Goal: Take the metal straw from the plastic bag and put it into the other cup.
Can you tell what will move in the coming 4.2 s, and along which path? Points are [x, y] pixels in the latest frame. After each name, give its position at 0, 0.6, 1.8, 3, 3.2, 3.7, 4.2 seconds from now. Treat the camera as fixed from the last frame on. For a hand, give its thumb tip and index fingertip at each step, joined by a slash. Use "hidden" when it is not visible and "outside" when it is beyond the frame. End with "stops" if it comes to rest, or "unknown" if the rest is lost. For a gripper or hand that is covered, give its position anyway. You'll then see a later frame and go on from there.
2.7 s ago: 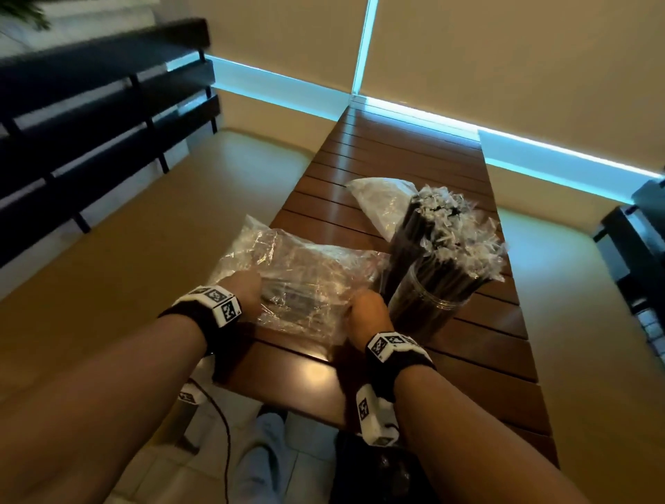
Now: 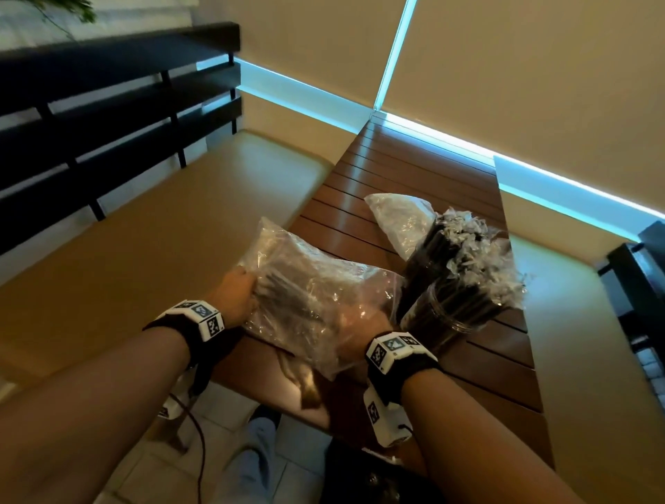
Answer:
bundle of wrapped dark straws: [299, 303] [392, 302] [412, 143] [459, 176] [468, 180] [481, 201] [449, 213]
clear zip plastic bag: [314, 296] [305, 295] [527, 442] stops
clear cup of loosely fanned straws: [459, 299] [459, 299] [459, 299] [459, 299] [459, 299] [479, 299] [469, 304]
left hand: [255, 298]/[255, 288] [288, 331]/[285, 291] [513, 87]/[474, 125] [514, 182]/[472, 206] [534, 178]/[495, 204] [534, 193]/[506, 215] [492, 203]/[475, 221]
right hand: [330, 342]/[338, 329] [411, 326]/[426, 335] [367, 266]/[408, 260] [637, 211]/[631, 191] [477, 309]/[548, 270] [448, 294]/[493, 282] [454, 301]/[486, 290]

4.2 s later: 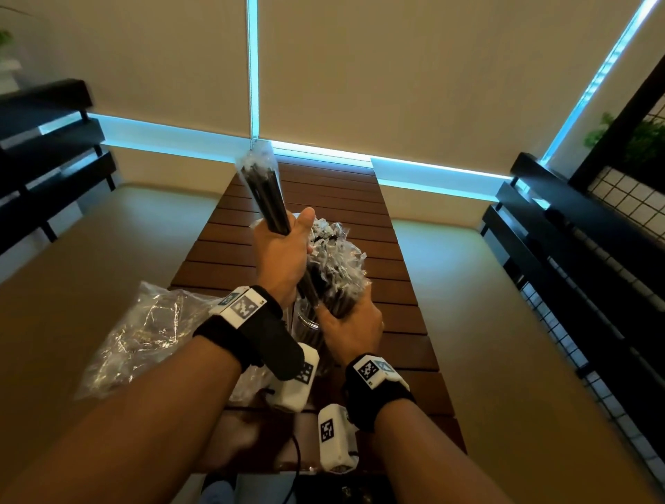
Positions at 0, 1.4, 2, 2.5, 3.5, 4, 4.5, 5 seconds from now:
bundle of wrapped dark straws: [283, 229] [316, 298] hidden hidden hidden hidden hidden hidden
clear cup of loosely fanned straws: [330, 301] [314, 320] [320, 321] [328, 327] [322, 340] [324, 350] [335, 349] [335, 332]
left hand: [312, 212]/[300, 231] [358, 232]/[350, 237] [348, 295]/[328, 246] [315, 245]/[334, 244] [314, 347]/[331, 313] [346, 351]/[336, 314] [351, 345]/[343, 328] [326, 320]/[314, 319]
right hand: [320, 302]/[346, 284] [293, 313]/[333, 284] [307, 313]/[336, 287] [325, 271]/[333, 237] [301, 262]/[309, 275] [307, 278]/[316, 284] [329, 288]/[336, 286] [306, 254]/[317, 242]

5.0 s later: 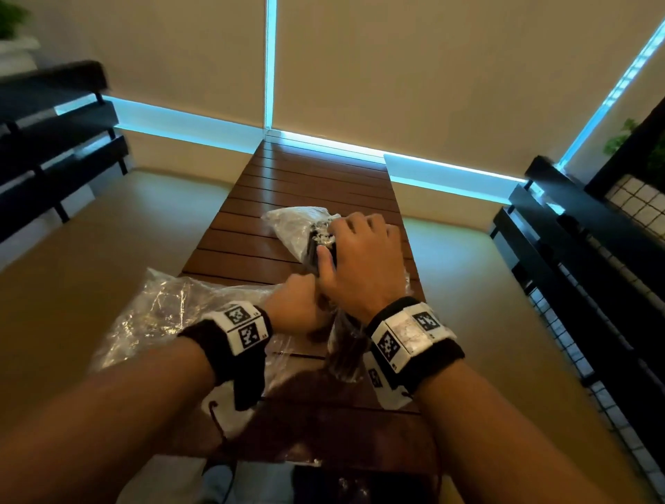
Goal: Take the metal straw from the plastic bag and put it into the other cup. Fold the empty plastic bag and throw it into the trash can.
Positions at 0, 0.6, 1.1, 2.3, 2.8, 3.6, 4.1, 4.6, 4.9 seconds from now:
clear zip plastic bag: [182, 317] [193, 334] [152, 249] [211, 322] [215, 323] [214, 320] [211, 325] [201, 333] [200, 339]
clear cup of loosely fanned straws: [351, 330] [370, 313] stops
left hand: [337, 316]/[325, 315] [135, 342]/[125, 340] [168, 218]/[161, 204] [210, 388]/[213, 370] [191, 362]/[202, 346] [195, 351]/[185, 362] [188, 342]/[199, 319] [187, 337]/[183, 343] [182, 339]/[182, 326]
right hand: [322, 250]/[333, 238] [242, 366]/[237, 355] [227, 240]/[222, 186] [243, 371]/[251, 356] [258, 353]/[249, 340] [262, 349]/[257, 345] [242, 362]/[248, 352] [255, 342]/[252, 331] [226, 364]/[249, 352]

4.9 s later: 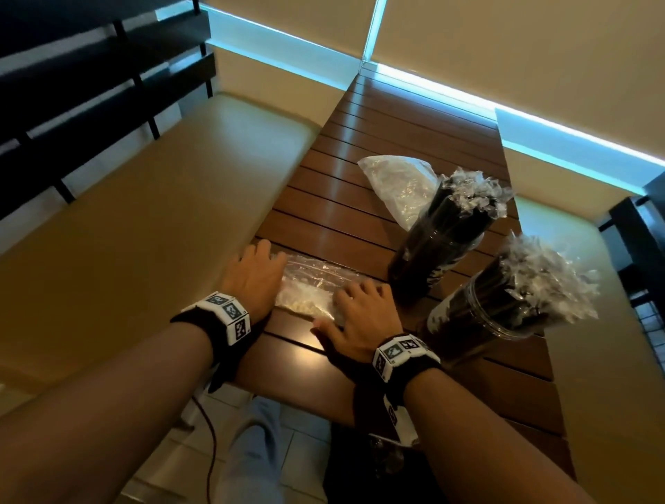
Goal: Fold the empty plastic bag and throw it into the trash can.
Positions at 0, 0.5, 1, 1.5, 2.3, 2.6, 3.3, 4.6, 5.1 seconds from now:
clear zip plastic bag: [312, 289] [314, 285] [305, 279] [318, 286] [346, 249] [355, 245] hidden [382, 293] [387, 287]
cloudy whitish plastic bag: [400, 185] [400, 185] [400, 185] [400, 185] [400, 185] [400, 185] [406, 181] [331, 258] [327, 267]
left hand: [276, 279]/[277, 266] [289, 268]/[277, 273] [287, 276]/[259, 266] [312, 270]/[293, 268] [338, 258]/[335, 249] [310, 271]/[357, 261] [405, 205]/[380, 217] [285, 223]/[277, 214] [304, 232]/[289, 220]
right hand: [320, 316]/[340, 308] [343, 281]/[354, 287] [327, 309]/[325, 280] [330, 316]/[321, 289] [361, 222]/[338, 248] [348, 250]/[366, 241] [338, 268]/[358, 257] [332, 344]/[330, 316] [342, 334]/[342, 315]

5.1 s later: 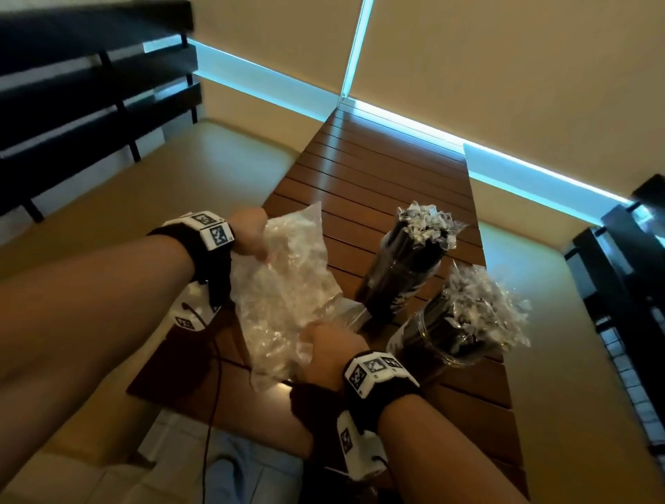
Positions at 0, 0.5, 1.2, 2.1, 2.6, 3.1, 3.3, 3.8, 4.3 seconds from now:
clear zip plastic bag: [346, 314] [331, 335] [310, 365] [306, 365] [309, 349] [305, 350] [306, 344] [290, 349] [309, 317]
cloudy whitish plastic bag: [286, 293] [270, 285] [269, 295] [278, 294] [279, 289] [266, 304] [265, 305] [270, 307] [264, 269]
left hand: [266, 259]/[252, 247] [270, 339]/[276, 322] [235, 311]/[236, 304] [252, 295]/[250, 289] [245, 304]/[253, 301] [239, 293]/[240, 288] [247, 315]/[255, 289] [253, 292]/[261, 285] [264, 262]/[262, 243]
right hand: [299, 362]/[302, 341] [301, 346]/[297, 322] [296, 339]/[305, 326] [283, 345]/[290, 336] [292, 339]/[294, 323] [285, 326]/[290, 319] [292, 320]/[292, 316] [281, 319]/[294, 303] [274, 303]/[285, 263]

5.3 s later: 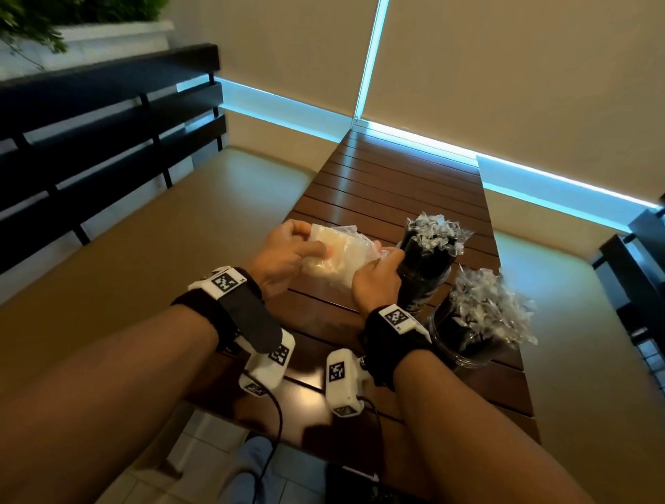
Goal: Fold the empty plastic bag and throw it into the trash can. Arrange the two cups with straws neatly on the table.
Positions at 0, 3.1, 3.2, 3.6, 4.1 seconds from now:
clear cup of loosely fanned straws: [476, 320] [476, 320] [476, 320] [458, 324] [457, 301]
clear cup of tightly packed straws: [424, 262] [424, 262] [424, 262] [414, 272] [399, 257]

